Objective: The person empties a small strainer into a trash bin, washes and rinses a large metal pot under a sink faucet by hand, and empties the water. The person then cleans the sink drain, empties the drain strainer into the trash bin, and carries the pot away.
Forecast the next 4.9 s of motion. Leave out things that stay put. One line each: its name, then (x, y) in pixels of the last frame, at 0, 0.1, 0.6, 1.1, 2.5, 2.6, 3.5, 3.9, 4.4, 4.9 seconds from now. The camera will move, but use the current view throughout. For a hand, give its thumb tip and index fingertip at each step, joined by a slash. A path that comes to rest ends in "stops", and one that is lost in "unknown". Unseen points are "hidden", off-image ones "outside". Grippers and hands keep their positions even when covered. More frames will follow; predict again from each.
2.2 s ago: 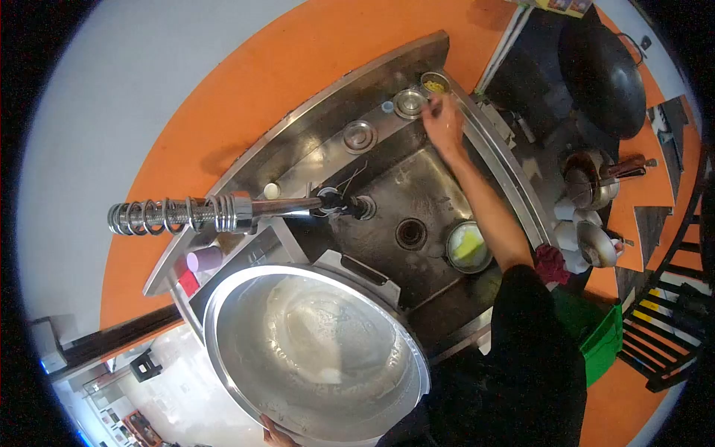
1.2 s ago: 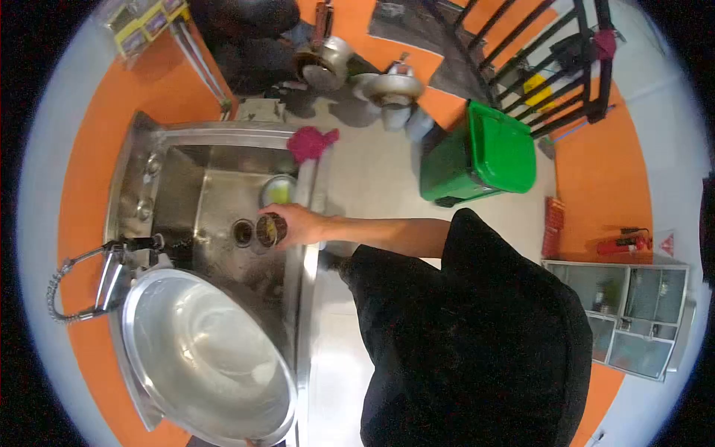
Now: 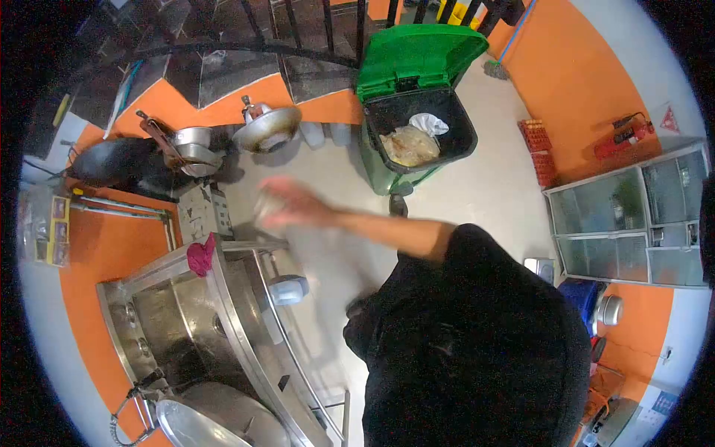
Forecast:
large metal pot: (218, 422) (218, 421) (222, 414) (218, 424) (260, 438) (262, 438) (196, 430) (170, 415) (157, 390) (176, 363)
small metal drain strainer: (268, 206) (322, 136) (427, 134) (399, 137) (210, 335) (210, 334) hidden hidden hidden hidden
left hand: (242, 424)/(236, 424) (241, 422)/(236, 423) (234, 421)/(232, 424) (239, 440)/(242, 441) outside outside outside outside (170, 443)/(178, 440) (211, 418)/(219, 407)
right hand: (270, 224)/(261, 188) (317, 150)/(318, 120) (421, 139)/(435, 131) (385, 146)/(401, 122) (214, 337)/(197, 327) (205, 335)/(196, 322) (147, 384)/(159, 382) (145, 354)/(156, 355) (127, 328)/(137, 327) (134, 319)/(140, 299)

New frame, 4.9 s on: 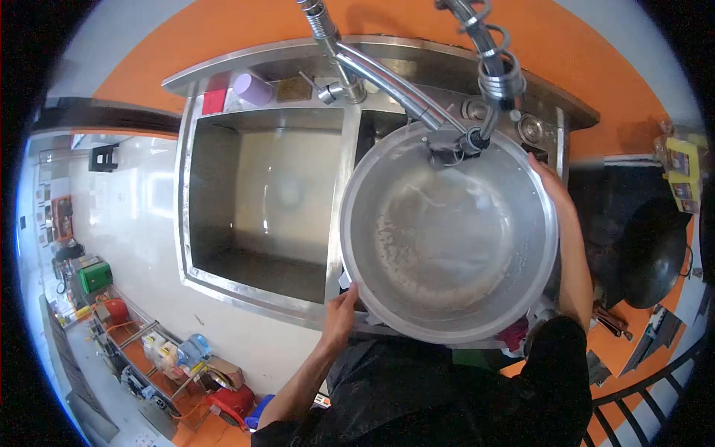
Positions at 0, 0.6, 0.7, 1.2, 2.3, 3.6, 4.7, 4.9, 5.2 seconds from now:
large metal pot: (449, 231) (447, 224) (445, 219) (441, 212) (444, 212) (441, 212) stops
spring faucet sprayer: (500, 85) (500, 85) (500, 85) (500, 85) (500, 85) (500, 85) (500, 85) (500, 85) (471, 91)
left hand: (354, 282)/(368, 295) (366, 281)/(368, 295) (371, 282)/(369, 293) (360, 269)/(364, 282) (348, 249)/(355, 263) (348, 245)/(355, 254) (403, 255)/(386, 234) (476, 177)/(454, 142) (463, 200)/(447, 189)
right hand: (531, 157)/(536, 163) (522, 158)/(526, 169) (519, 159)/(524, 170) (520, 160)/(524, 176) (554, 192)/(545, 183) (533, 232)/(534, 229) (502, 277)/(499, 275) stops

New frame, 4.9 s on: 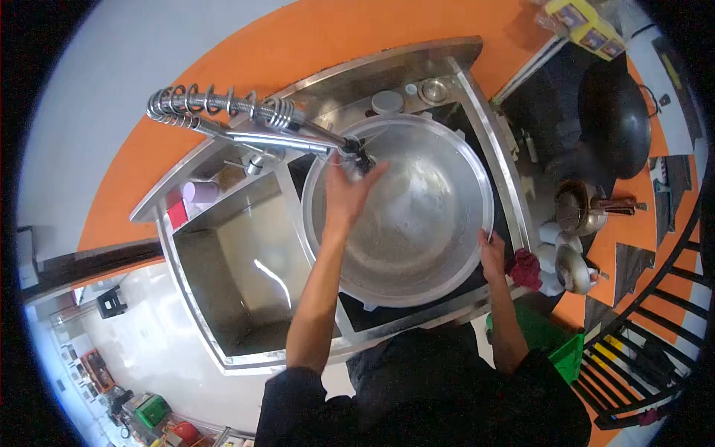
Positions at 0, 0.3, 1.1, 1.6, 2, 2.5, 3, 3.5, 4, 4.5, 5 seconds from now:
spring faucet sprayer: (288, 117) (283, 120) (227, 184) (264, 160) (287, 148) (260, 191) (251, 196) stops
left hand: (381, 165)/(352, 148) (378, 190)/(364, 189) (329, 240)/(323, 226) (291, 201)/(279, 179) (343, 212)/(308, 176) (317, 242)/(308, 215) (235, 196)/(251, 182) (323, 135)/(334, 133) (341, 265)/(351, 269) (289, 143)/(311, 146) (335, 239)/(342, 233)

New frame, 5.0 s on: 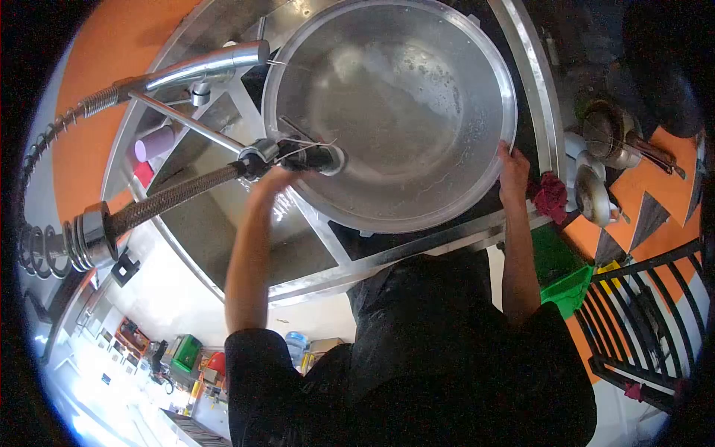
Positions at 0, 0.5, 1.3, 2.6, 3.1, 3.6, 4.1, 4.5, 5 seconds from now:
large metal pot: (390, 114) (391, 113) (426, 139) (526, 279) (548, 334) (363, 409) (222, 380) (180, 333) (154, 313)
left hand: (313, 160)/(321, 149) (269, 99)/(254, 86) (271, 145)/(271, 129) (405, 309)/(417, 303) (432, 339)/(437, 329) (297, 407)/(296, 393) (188, 419)/(197, 413) (139, 381)/(146, 386) (125, 360)/(125, 369)
right hand: (502, 143)/(496, 145) (502, 144)/(499, 147) (570, 105)/(566, 118) unknown

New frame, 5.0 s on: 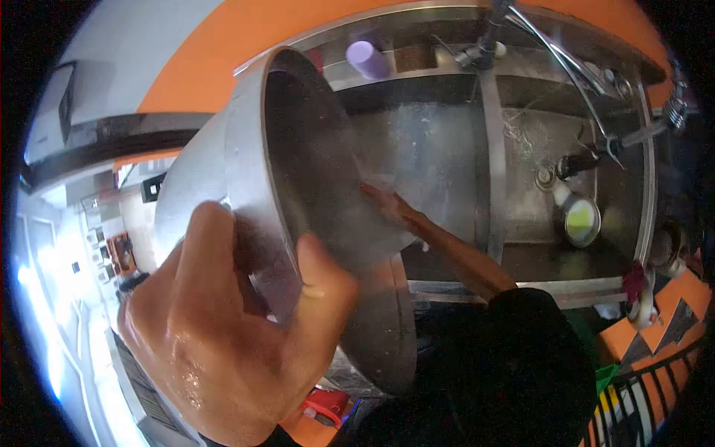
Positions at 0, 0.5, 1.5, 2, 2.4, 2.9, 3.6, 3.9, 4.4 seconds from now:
large metal pot: (296, 218) (311, 235) (375, 200) (374, 191) (373, 185) (381, 176) (375, 177) (378, 177) (363, 180)
left hand: (300, 235)/(245, 260) (273, 182)/(210, 198) (319, 264)/(322, 268) (382, 289)/(389, 286) (395, 278)/(405, 276) (400, 271)/(411, 272) (397, 279)/(408, 276) (390, 272)/(406, 273) (380, 269)/(397, 279)
right hand: (360, 189)/(360, 187) (361, 202)/(367, 212) (432, 107)/(451, 96) (362, 102)/(372, 89) (348, 104)/(361, 89) (354, 99)/(368, 89) (340, 97)/(344, 96) (349, 95)/(353, 95) (333, 93)/(344, 91)

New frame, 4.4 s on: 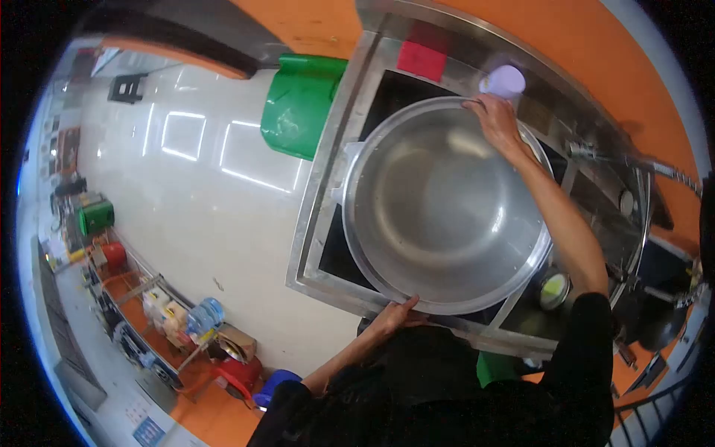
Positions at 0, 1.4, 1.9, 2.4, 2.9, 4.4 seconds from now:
large metal pot: (447, 206) (457, 207) (471, 207) (453, 208) (447, 206) (454, 209)
spring faucet sprayer: (676, 299) (676, 299) (676, 299) (676, 299) (676, 299) (645, 265)
chrome faucet spout: (640, 203) (640, 203) (640, 203) (640, 203) (640, 203) (607, 183)
left hand: (416, 296)/(421, 306) (352, 235)/(348, 248) (352, 236)/(349, 249) (354, 233)/(352, 247) (367, 241)/(353, 246) (626, 292)/(641, 280)
right hand: (467, 102)/(471, 105) (467, 107)/(474, 95) (518, 131)/(532, 145) (516, 125)/(526, 133) (588, 271)/(580, 269) (615, 215)/(604, 197)

